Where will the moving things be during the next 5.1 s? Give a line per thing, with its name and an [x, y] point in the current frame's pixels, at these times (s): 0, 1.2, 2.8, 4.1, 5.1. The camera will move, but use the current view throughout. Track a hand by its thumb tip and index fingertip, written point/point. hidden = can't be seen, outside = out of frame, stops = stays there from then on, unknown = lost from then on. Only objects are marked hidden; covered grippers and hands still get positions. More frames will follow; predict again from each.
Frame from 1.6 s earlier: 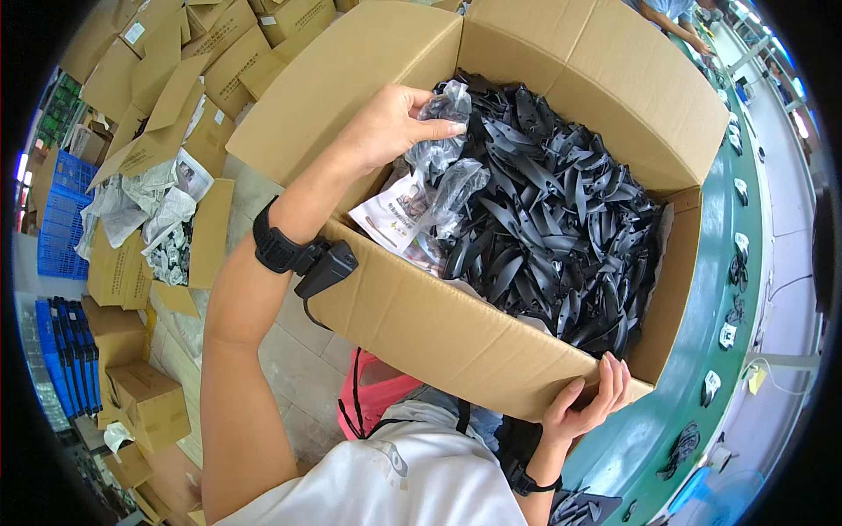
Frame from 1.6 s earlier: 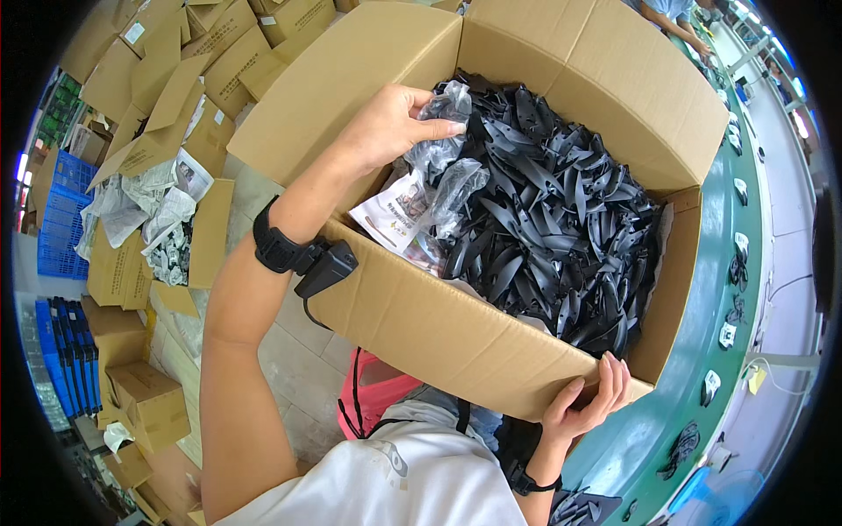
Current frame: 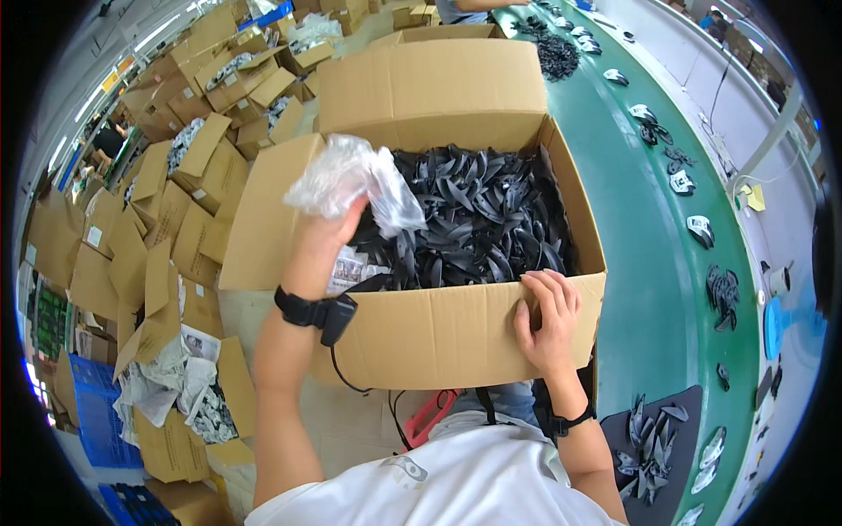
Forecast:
curved black plastic side piece: hidden hidden [662, 515] [719, 490] [725, 477]
left hand: [343, 167]/[350, 152] [512, 366]/[509, 355] [724, 463]/[737, 444] [724, 486]/[737, 467] [746, 436]/[735, 453]
right hand: [526, 306]/[529, 280] [628, 525]/[639, 519] [681, 513]/[681, 509] [732, 472]/[728, 469] [736, 481]/[733, 466]

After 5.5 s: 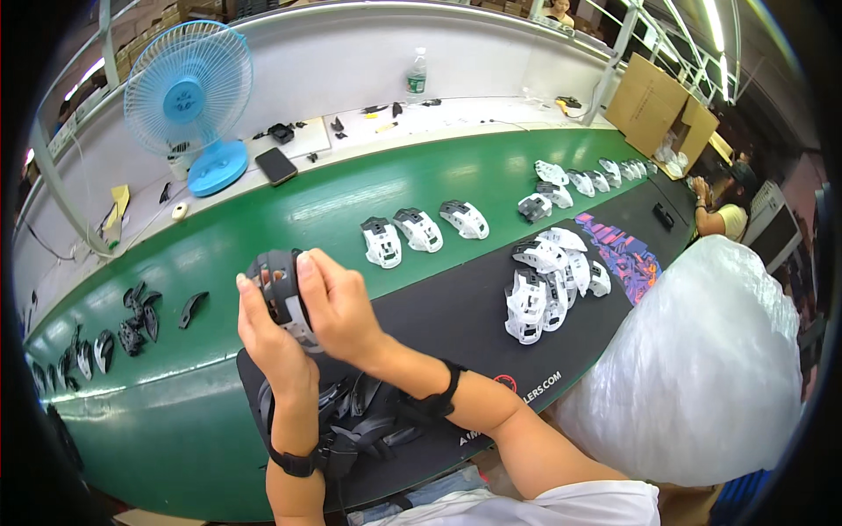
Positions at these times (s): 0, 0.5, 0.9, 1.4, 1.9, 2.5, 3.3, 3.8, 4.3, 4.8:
white and black mouse shell: [284, 297] [274, 300] [267, 306] [241, 319] [207, 346] stops
white and black mouse shell: [332, 250] [332, 250] [332, 250] [332, 250] [332, 250] [309, 259] [309, 256] [336, 273] [355, 282] [329, 291]
curved black plastic side piece: [304, 287] [281, 279] [304, 283] hidden hidden hidden hidden hidden hidden hidden
curved black plastic side piece: hidden hidden hidden hidden [332, 369] [310, 295] [367, 249] [357, 256] [376, 269] [362, 270]
left hand: [238, 281]/[271, 271] [233, 264]/[260, 257] [244, 263]/[274, 262] [248, 300]/[210, 288] [283, 281]/[258, 269] [286, 255]/[265, 254] [322, 270]/[281, 247] [341, 306]/[306, 243] [356, 284]/[326, 256] [320, 276]/[314, 256]
right hand: [304, 260]/[302, 278] [276, 294]/[275, 272] [290, 303]/[285, 279] [359, 371]/[342, 349] [342, 363]/[334, 351] [336, 294]/[334, 278] [364, 207]/[340, 198] [357, 219]/[332, 232] [354, 236]/[343, 250] [349, 240]/[338, 254]

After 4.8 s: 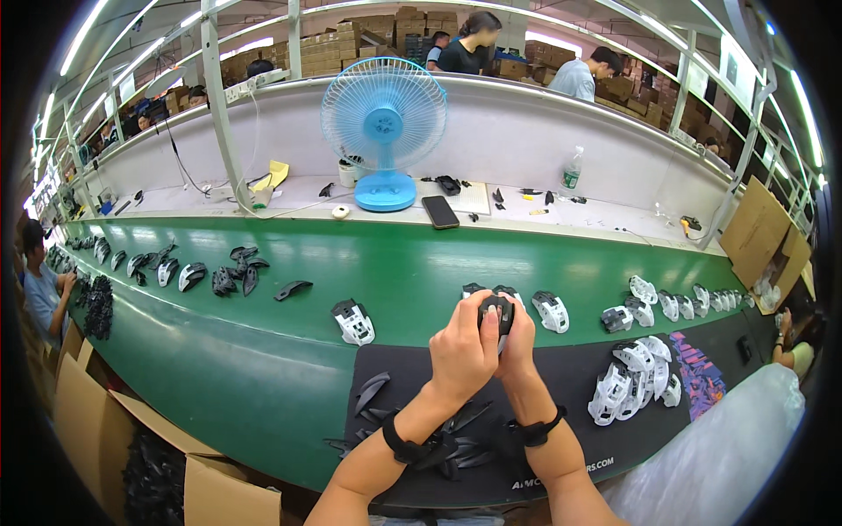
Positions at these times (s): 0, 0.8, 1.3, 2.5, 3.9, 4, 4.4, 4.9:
white and black mouse shell: [495, 320] [402, 294] [361, 307] stops
white and black mouse shell: [474, 292] [474, 292] [474, 292] [450, 331] [461, 327] [459, 327] [487, 339] [461, 330]
curved black plastic side piece: hidden hidden hidden [488, 313] [488, 329] [483, 327] [512, 336] [477, 324]
left hand: [485, 308]/[483, 294] [417, 273]/[400, 266] [424, 281]/[408, 265] [460, 325]/[454, 298] [468, 310]/[455, 297] [468, 312]/[453, 296] [500, 338]/[484, 308] [453, 303]/[459, 302]
right hand: [504, 293]/[493, 300] [457, 356]/[455, 345] [434, 423]/[416, 395] [481, 328]/[482, 308] [505, 299]/[478, 300] [501, 303]/[474, 301] [504, 307]/[489, 317] [491, 302]/[473, 302]

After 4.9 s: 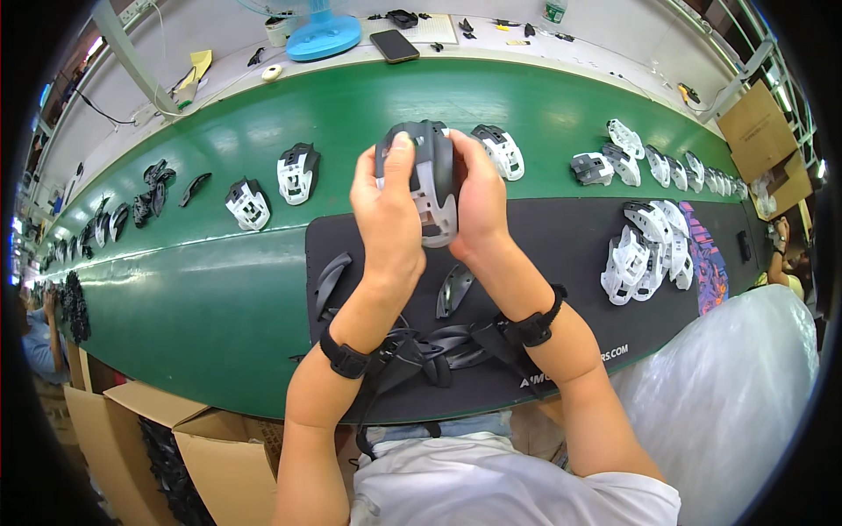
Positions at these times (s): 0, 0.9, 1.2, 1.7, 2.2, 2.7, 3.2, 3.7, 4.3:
white and black mouse shell: [421, 180] [390, 169] [380, 155] [394, 203] [398, 194] stops
white and black mouse shell: [434, 139] [434, 139] [434, 139] [434, 139] [434, 139] [434, 139] [399, 150] [432, 155] [468, 176]
curved black plastic side piece: [445, 168] [421, 153] [420, 140] hidden hidden hidden hidden hidden hidden
curved black plastic side piece: hidden hidden hidden hidden hidden [421, 272] [456, 177] [495, 160] [498, 168]
left hand: [401, 140]/[412, 138] [379, 118]/[396, 125] [390, 118]/[354, 107] [222, 119]/[224, 101] [219, 126]/[229, 100] [315, 118]/[318, 112] [418, 146]/[368, 129] [471, 159]/[439, 126] [462, 166]/[447, 158]
right hand: [462, 135]/[434, 137] [413, 178]/[409, 143] [409, 181]/[403, 141] [404, 228]/[400, 192] [346, 345]/[343, 338] [424, 257]/[420, 246] [463, 190]/[445, 175] [500, 108]/[484, 117] [492, 132]/[466, 158]

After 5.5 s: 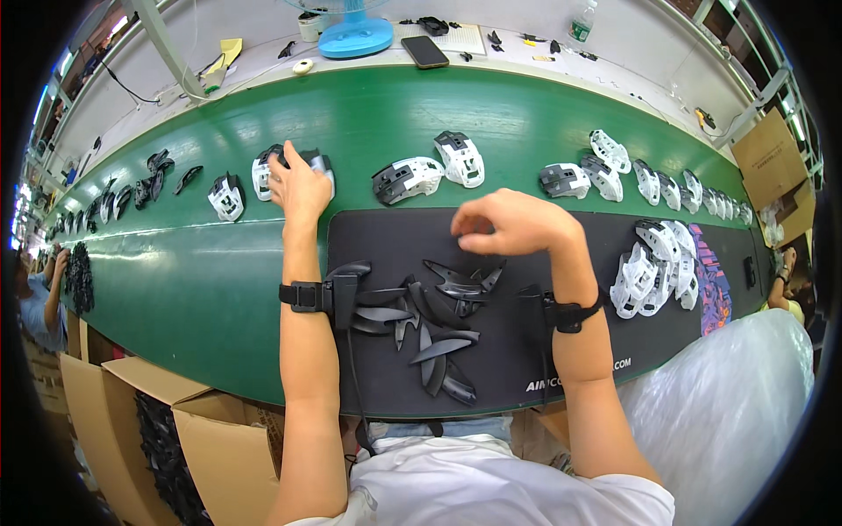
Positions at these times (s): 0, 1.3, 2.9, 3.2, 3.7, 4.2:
white and black mouse shell: [316, 174] [230, 182] stops
white and black mouse shell: [460, 158] [439, 93] [468, 193] [460, 200] [439, 185] [402, 163]
curved black plastic side piece: hidden [512, 170] [503, 192] [497, 193] [468, 180] hidden
left hand: [319, 167]/[286, 142] [467, 124]/[441, 87] [480, 157]/[461, 152] [467, 173]/[455, 176] [435, 148]/[433, 153] [417, 142]/[395, 139]
right hand: [467, 243]/[459, 219] [510, 165]/[513, 160] [525, 126]/[489, 158] [514, 143]/[479, 186] [483, 146]/[472, 152] [471, 309]/[452, 284]

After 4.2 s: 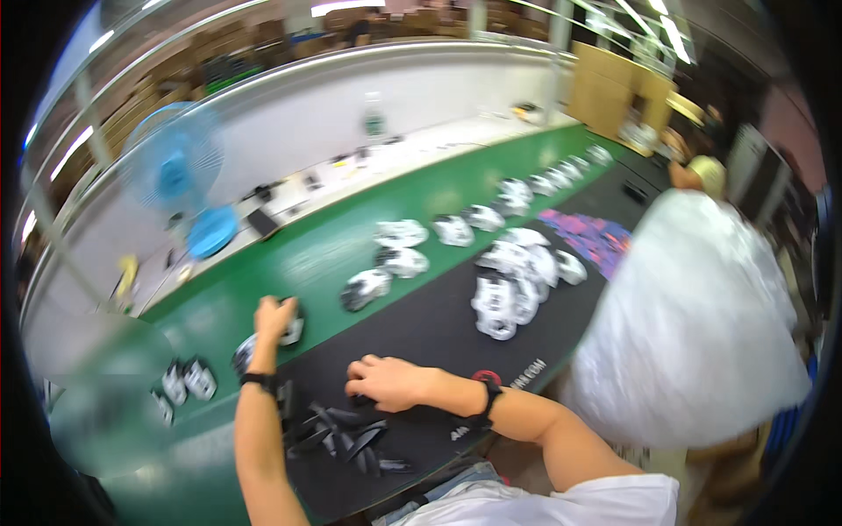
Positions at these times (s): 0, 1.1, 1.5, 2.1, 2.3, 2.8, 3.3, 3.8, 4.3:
white and black mouse shell: [288, 323] hidden hidden [241, 339] stops
white and black mouse shell: [366, 288] [290, 322] [252, 316] [307, 326] [315, 328] [303, 333] [317, 327] [305, 325] [306, 322]
curved black plastic side piece: [360, 396] [309, 302] [290, 314] [312, 318] [309, 311] [310, 319] [317, 318] [300, 317] [305, 314]
left hand: [284, 305]/[271, 309] [303, 346]/[272, 296] [236, 306]/[245, 301] [304, 323]/[290, 321] [311, 322]/[291, 326] [293, 318]/[293, 322] [307, 321]/[300, 322] [268, 307]/[284, 303] [272, 305]/[284, 305]
right hand: [377, 406]/[352, 396] [306, 280]/[297, 272] [289, 284]/[283, 276] [303, 290]/[291, 301] [309, 293]/[300, 305] [305, 291]/[303, 310] [306, 285]/[298, 302] [305, 279]/[294, 297] [309, 282]/[300, 306]

